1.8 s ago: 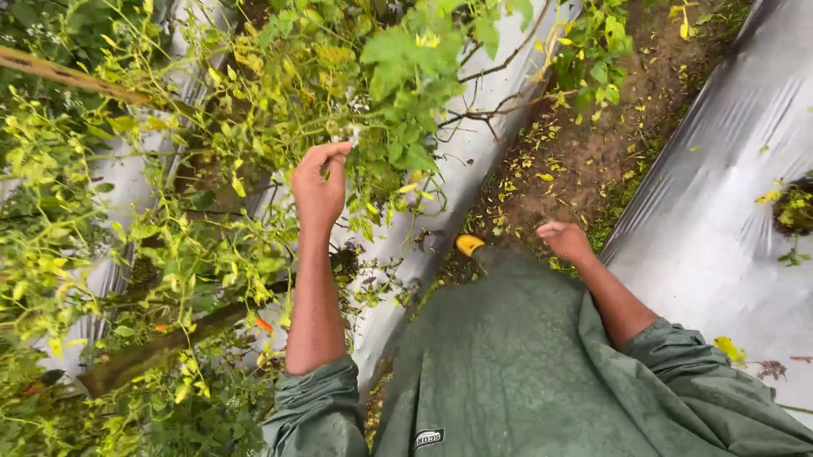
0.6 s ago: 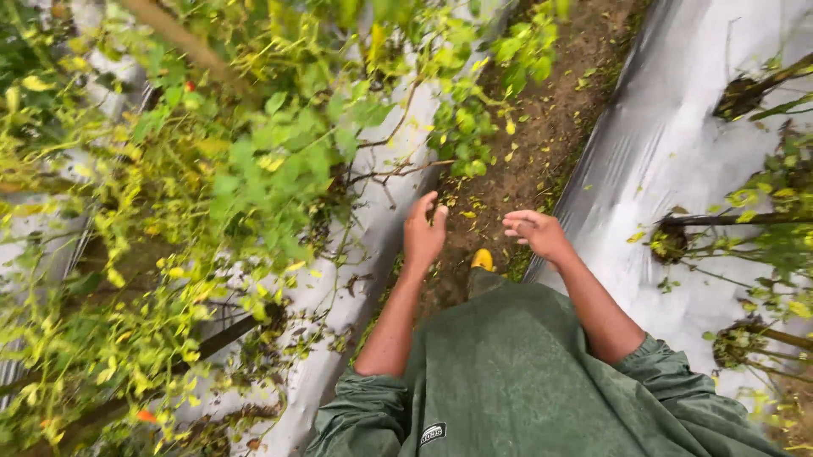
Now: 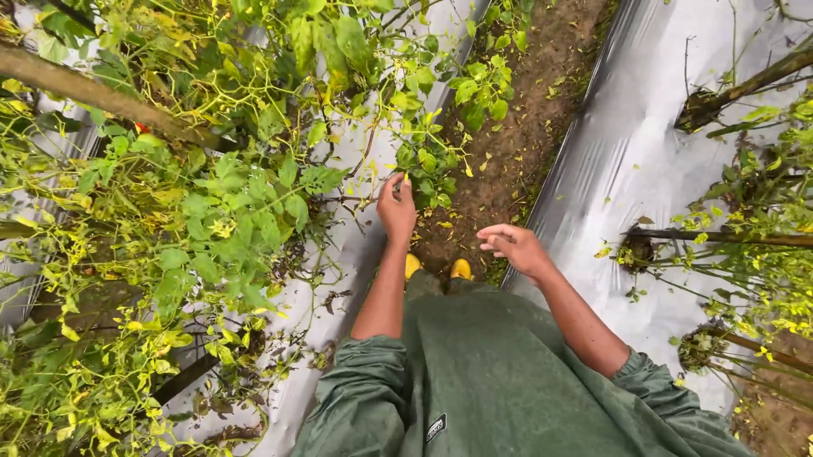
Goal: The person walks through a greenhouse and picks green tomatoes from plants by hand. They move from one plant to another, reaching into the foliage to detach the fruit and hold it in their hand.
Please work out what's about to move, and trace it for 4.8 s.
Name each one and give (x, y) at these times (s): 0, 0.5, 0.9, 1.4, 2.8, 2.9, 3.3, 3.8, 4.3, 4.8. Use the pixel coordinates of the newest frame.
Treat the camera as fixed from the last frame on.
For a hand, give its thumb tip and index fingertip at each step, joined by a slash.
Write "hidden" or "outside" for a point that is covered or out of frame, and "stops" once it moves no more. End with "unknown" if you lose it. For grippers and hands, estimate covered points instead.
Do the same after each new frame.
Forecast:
left hand: (404, 183)/(401, 175) (418, 183)/(420, 181) (424, 189)/(427, 186) (421, 187)/(423, 190) (407, 192)/(414, 195) (407, 193)/(412, 195) (414, 194)/(419, 196) (484, 221)/(487, 209) (483, 211)/(480, 198) (474, 194)/(463, 182)
right hand: (491, 237)/(480, 231) (454, 193)/(447, 179) (430, 181)/(438, 171) (427, 183)/(433, 175) (422, 178)/(425, 175) (425, 182)/(426, 175) (461, 194)/(458, 182) (501, 211)/(495, 203) (493, 200)/(488, 191) (477, 174)/(470, 168)

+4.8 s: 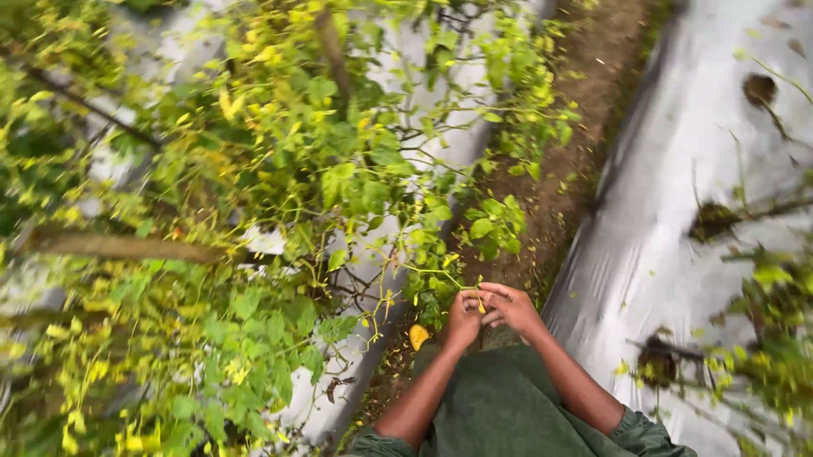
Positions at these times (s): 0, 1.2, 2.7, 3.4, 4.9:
left hand: (483, 306)/(473, 292) (546, 254)/(540, 253) (531, 167)/(525, 169) (532, 174)/(534, 174) (521, 145)/(512, 138)
right hand: (486, 296)/(480, 286) (550, 243)/(538, 237) (536, 161)/(542, 177) (539, 160)/(539, 162) (566, 129)/(550, 125)

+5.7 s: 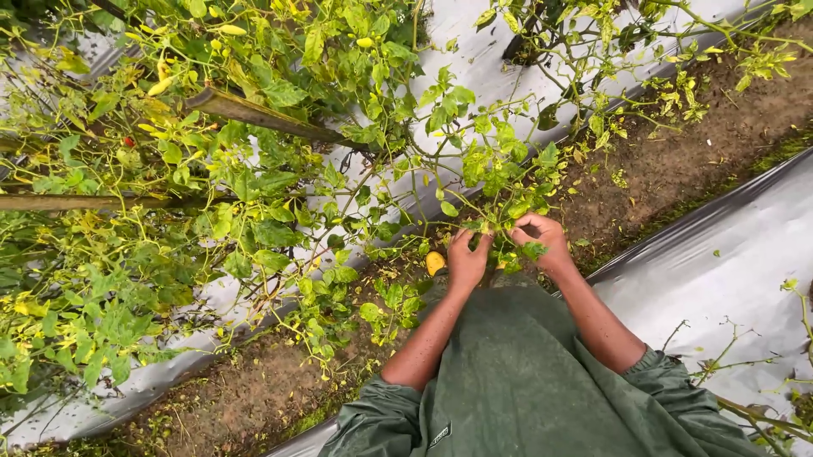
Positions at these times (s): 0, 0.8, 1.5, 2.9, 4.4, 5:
small pale green fruit: (484, 228) (476, 228) hidden (459, 232) hidden hidden
left hand: (488, 233)/(483, 232) (470, 236)/(462, 234) (462, 244)/(465, 230) (460, 232)/(453, 222) (328, 78)/(326, 69) (313, 78)/(319, 73)
right hand: (511, 226)/(512, 228) (505, 233)/(503, 245) (556, 167)/(545, 163) (451, 38)/(447, 44) (575, 125)/(562, 123) (565, 119)/(553, 118)

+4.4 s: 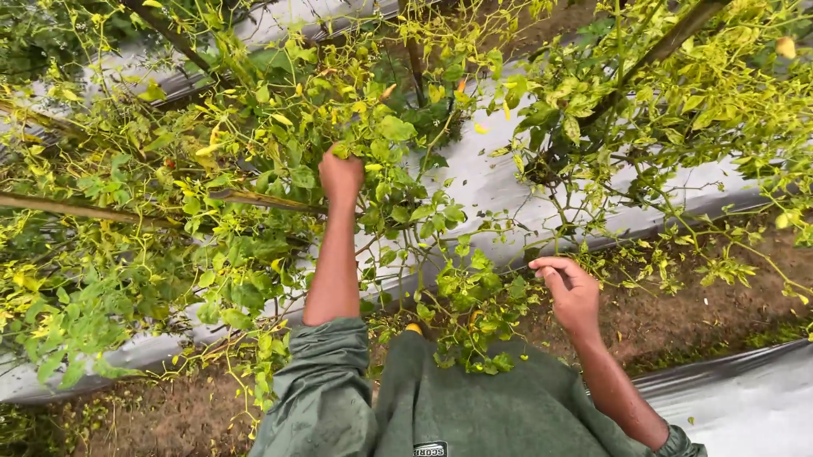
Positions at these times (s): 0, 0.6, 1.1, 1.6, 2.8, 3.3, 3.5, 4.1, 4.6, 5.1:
left hand: (354, 162)/(355, 153) (338, 163)/(345, 160) (355, 150)/(335, 150) (348, 167)/(348, 164) (434, 133)/(436, 125) (457, 147)/(464, 148) (470, 152)/(477, 153) (427, 157)/(437, 157) (403, 211)/(426, 197) (406, 247)/(424, 228)
right hand: (548, 270)/(536, 265) (540, 262)/(530, 258) (542, 267)/(530, 261) (539, 269)/(526, 264) (559, 290)/(552, 271) (557, 297)/(555, 273) (551, 307)/(549, 282) (505, 305)/(505, 284) (484, 288)/(475, 271) (458, 256)/(459, 209)

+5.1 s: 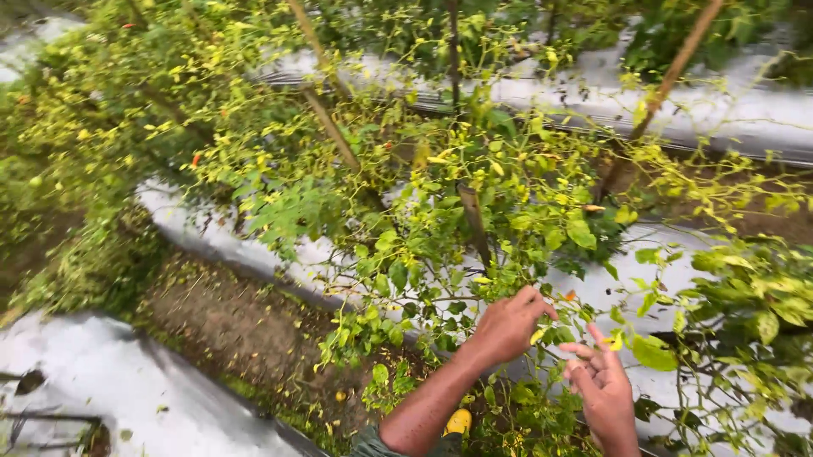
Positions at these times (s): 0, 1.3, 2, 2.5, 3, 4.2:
left hand: (527, 322)/(554, 317) (465, 376)/(470, 376) (386, 371)/(385, 378) (340, 374)/(344, 364) (267, 363)/(276, 356) (227, 343)/(231, 348)
right hand: (571, 363)/(594, 324) (657, 289)/(636, 285) (413, 361)/(403, 357) (380, 367)/(374, 363) (302, 332)/(296, 334) (271, 301)/(268, 304)

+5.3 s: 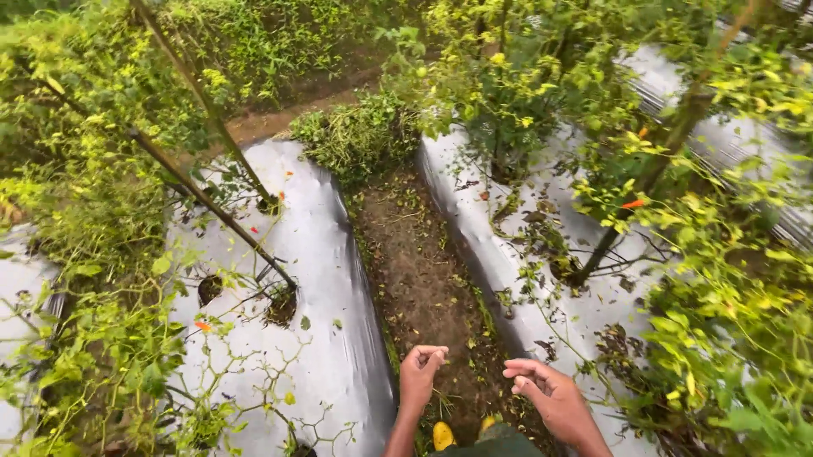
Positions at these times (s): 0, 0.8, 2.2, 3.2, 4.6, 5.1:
left hand: (441, 352)/(443, 351) (357, 318)/(361, 315) (383, 165)/(386, 165) (371, 103)/(373, 111) (353, 75)/(358, 77) (352, 65)/(355, 69)
right hand: (519, 374)/(505, 363) (422, 236)/(411, 241) (440, 125)/(443, 115) (419, 68)/(421, 62) (406, 23)/(413, 18) (421, 22)/(429, 19)

